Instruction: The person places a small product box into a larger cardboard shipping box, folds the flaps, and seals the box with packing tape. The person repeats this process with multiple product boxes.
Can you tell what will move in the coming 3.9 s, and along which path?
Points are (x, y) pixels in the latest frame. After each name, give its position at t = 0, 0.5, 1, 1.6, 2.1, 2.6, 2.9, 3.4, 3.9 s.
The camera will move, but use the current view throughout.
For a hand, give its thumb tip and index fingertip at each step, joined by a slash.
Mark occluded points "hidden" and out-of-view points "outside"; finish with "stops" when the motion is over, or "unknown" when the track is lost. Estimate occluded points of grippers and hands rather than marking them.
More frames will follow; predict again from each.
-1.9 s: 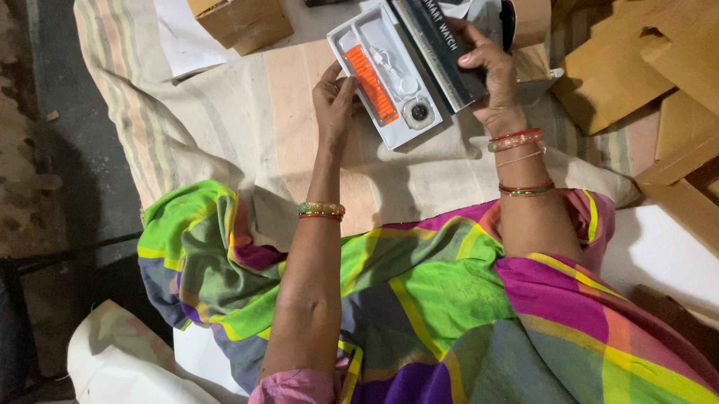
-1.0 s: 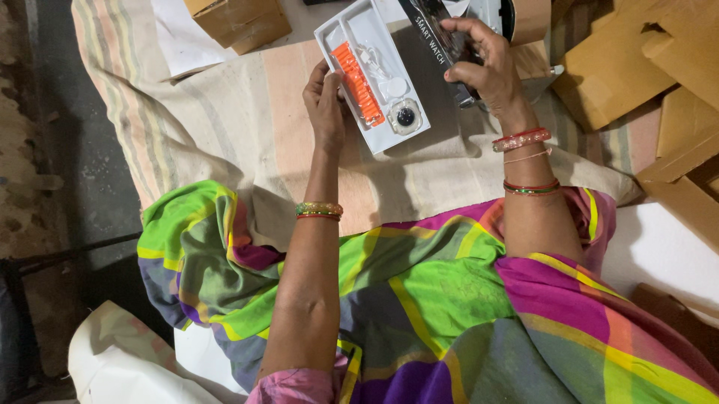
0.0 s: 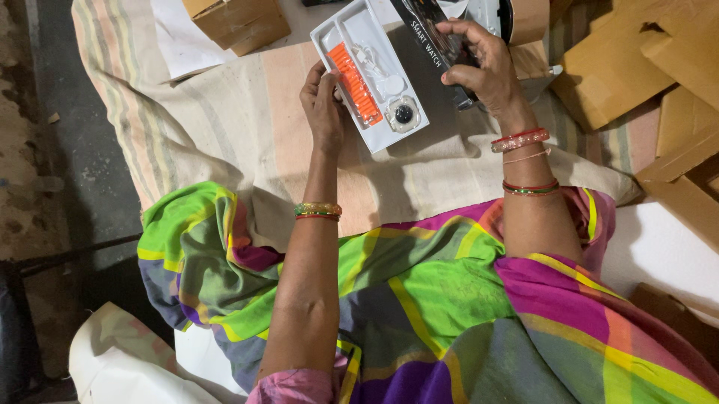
black smartwatch box lid: (443, 45) (444, 46) (449, 44) (450, 43) (418, 45) (379, 70) stops
white box tray with smartwatch and orange strap: (370, 75) (362, 77) (285, 99) (314, 84) (370, 74) (366, 97) (352, 89) hidden hidden
left hand: (333, 73)/(338, 61) (326, 71)/(338, 67) (288, 77)/(323, 57) (318, 76)/(340, 70) (339, 70)/(343, 67) (339, 65)/(352, 61) (335, 66)/(351, 60) (339, 71)/(350, 62) (340, 70)/(353, 63)
right hand: (448, 75)/(440, 30) (448, 75)/(440, 31) (450, 73)/(442, 27) (451, 68)/(446, 21) (427, 85)/(425, 31) (390, 119)/(384, 67) (383, 137)/(379, 69) (388, 139)/(372, 70) (392, 148)/(368, 78)

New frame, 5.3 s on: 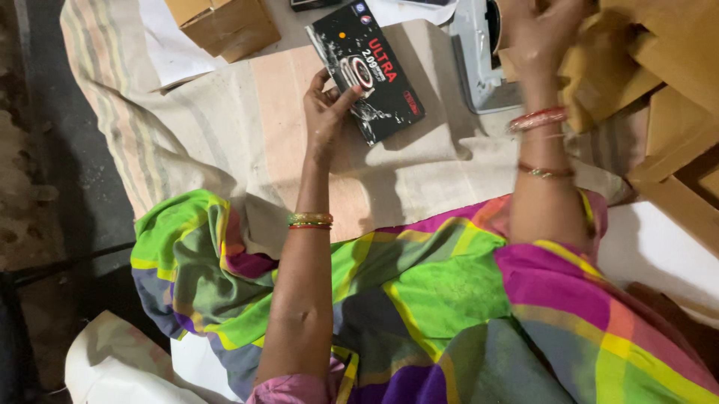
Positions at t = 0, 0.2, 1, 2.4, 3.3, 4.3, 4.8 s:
black smartwatch box lid: (366, 72) (366, 77) (333, 58) (432, 11) outside (510, 18) (498, 43)
brown cardboard shipping box: hidden hidden hidden (382, 23) (386, 11) (347, 93) (347, 93)
left hand: (358, 87)/(340, 63) (360, 89)/(343, 67) (322, 78)/(314, 62) (372, 70)/(335, 48) (397, 53)/outside (417, 86)/(408, 65) (420, 129)/(402, 36)

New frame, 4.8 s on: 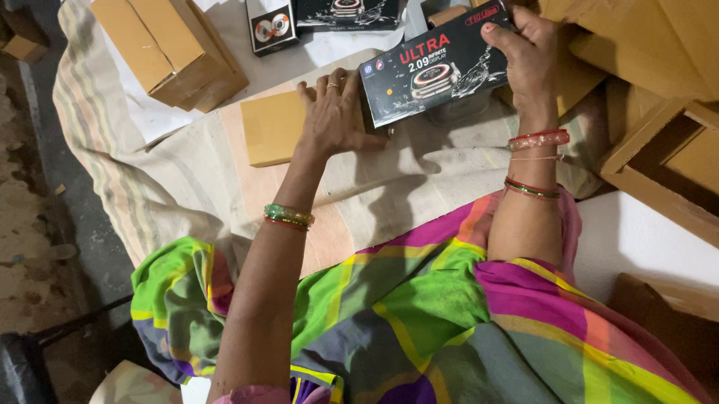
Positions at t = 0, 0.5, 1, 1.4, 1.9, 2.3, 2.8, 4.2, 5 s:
black smartwatch box lid: (436, 65) (411, 81) (399, 89) (370, 104) (361, 98) (307, 25) (304, 43) hidden hidden
brown cardboard shipping box: (309, 126) (303, 126) (304, 123) (301, 127) (298, 129) (317, 76) (324, 80) (340, 90) (344, 97)
left hand: (383, 150)/(353, 68) (390, 157)/(353, 67) (370, 161)/(351, 58) (371, 155)/(343, 56) (374, 141)/(335, 41) (371, 50)/(244, 1) (344, 29)/(273, 24) (323, 69)/(303, 49) (349, 68)/(340, 44)
right hand: (486, 26)/(484, 24) (449, 49)/(460, 24) (433, 59)/(456, 46) (374, 97)/(381, 84) (381, 94)/(385, 67) (383, 72)/(372, 28) (369, 37)/(351, 1) (351, 62)/(356, 47) (348, 72)/(362, 55)

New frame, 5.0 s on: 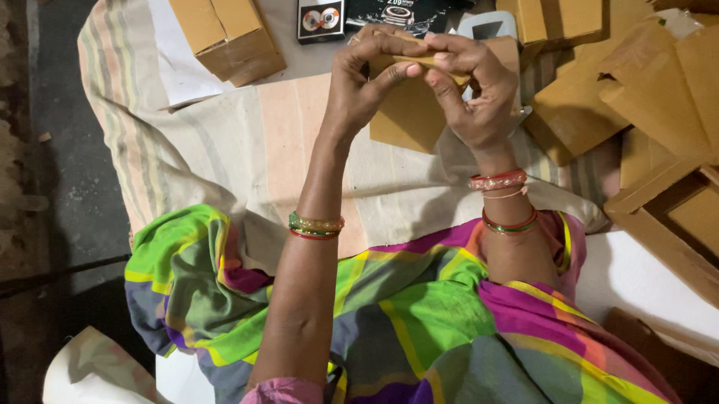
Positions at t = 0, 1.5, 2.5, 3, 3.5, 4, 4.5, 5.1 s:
strip of brown packing tape: hidden (514, 104) (516, 123) (528, 130) (525, 98) (426, 85) (435, 81) (438, 69)
left hand: (420, 74)/(418, 51) (427, 74)/(419, 50) (426, 74)/(420, 50) (423, 72)/(416, 47) (425, 64)/(425, 41) (419, 67)/(430, 47) (436, 90)/(433, 52) (426, 70)/(425, 49)
right hand: (424, 77)/(442, 64) (532, 106)/(526, 104) (508, 120)/(511, 121) (518, 134)/(530, 130) (534, 101)/(542, 93) (427, 87)/(426, 83) (427, 87)/(440, 90) (466, 80)/(515, 77)

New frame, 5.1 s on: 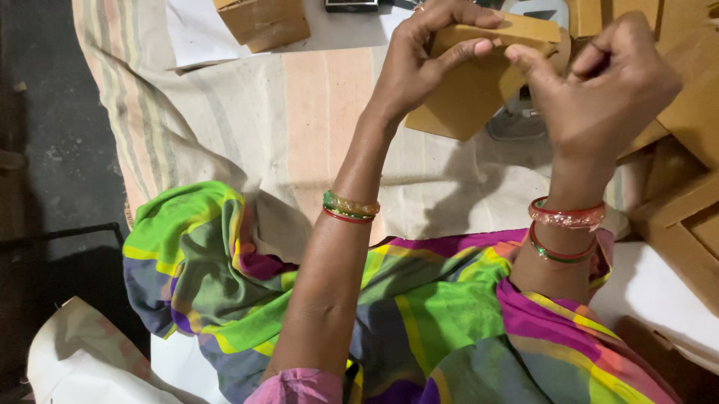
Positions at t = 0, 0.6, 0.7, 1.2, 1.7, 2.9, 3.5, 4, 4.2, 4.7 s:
brown cardboard shipping box: (477, 76) (473, 77) (473, 79) (476, 76) (482, 72) (489, 56) (438, 102) (433, 101) stops
left hand: (485, 47)/(487, 22) (470, 20)/(478, 21) (476, 31)/(480, 24) (469, 57)/(464, 11) (465, 55)/(457, 12) (407, 43)/(396, 27) (376, 92)/(361, 76) (375, 92)/(360, 71) stops
right hand: (528, 63)/(589, 65) (496, 36)/(500, 13) (486, 43)/(501, 17) (492, 51)/(508, 21) (521, 51)/(522, 16) (441, 72)/(458, 23) (385, 112)/(389, 66) (399, 94)/(422, 50) (429, 90)/(468, 53) (481, 83)/(500, 52)

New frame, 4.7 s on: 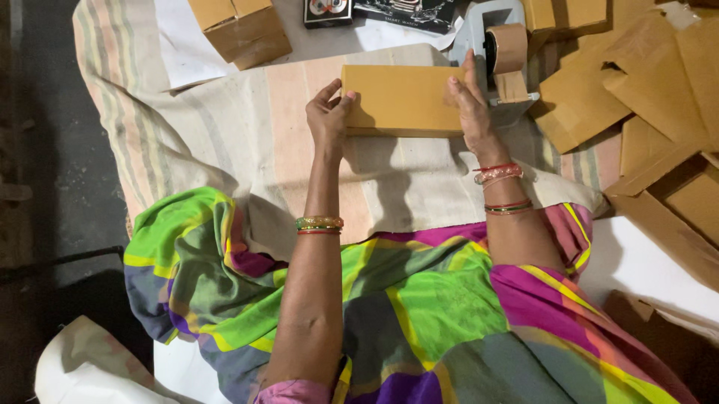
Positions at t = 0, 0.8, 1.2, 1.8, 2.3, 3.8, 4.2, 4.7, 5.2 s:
brown cardboard shipping box: (404, 100) (402, 98) (402, 101) (197, 40) (169, 30) (186, 42) stops
black smartwatch box with white printed back: (328, 10) (328, 10) (328, 10) (328, 10) (328, 10) (326, 5) (456, 43) (392, 86) (391, 87)
left hand: (352, 91)/(337, 78) (356, 87)/(343, 105) (358, 97)/(348, 115) (202, 104)/(212, 94) (173, 53)/(192, 56) (314, 2)/(316, 7) (400, 86)/(420, 86) (364, 104)/(362, 94) (377, 106)/(365, 81)
right hand: (454, 79)/(471, 50) (441, 79)/(462, 50) (448, 78)/(469, 60) (477, 62)/(474, 48) (465, 59)/(471, 40) (430, 83)/(441, 69) (452, 82)/(465, 15) (385, 135)/(407, 70) (388, 119)/(401, 73)

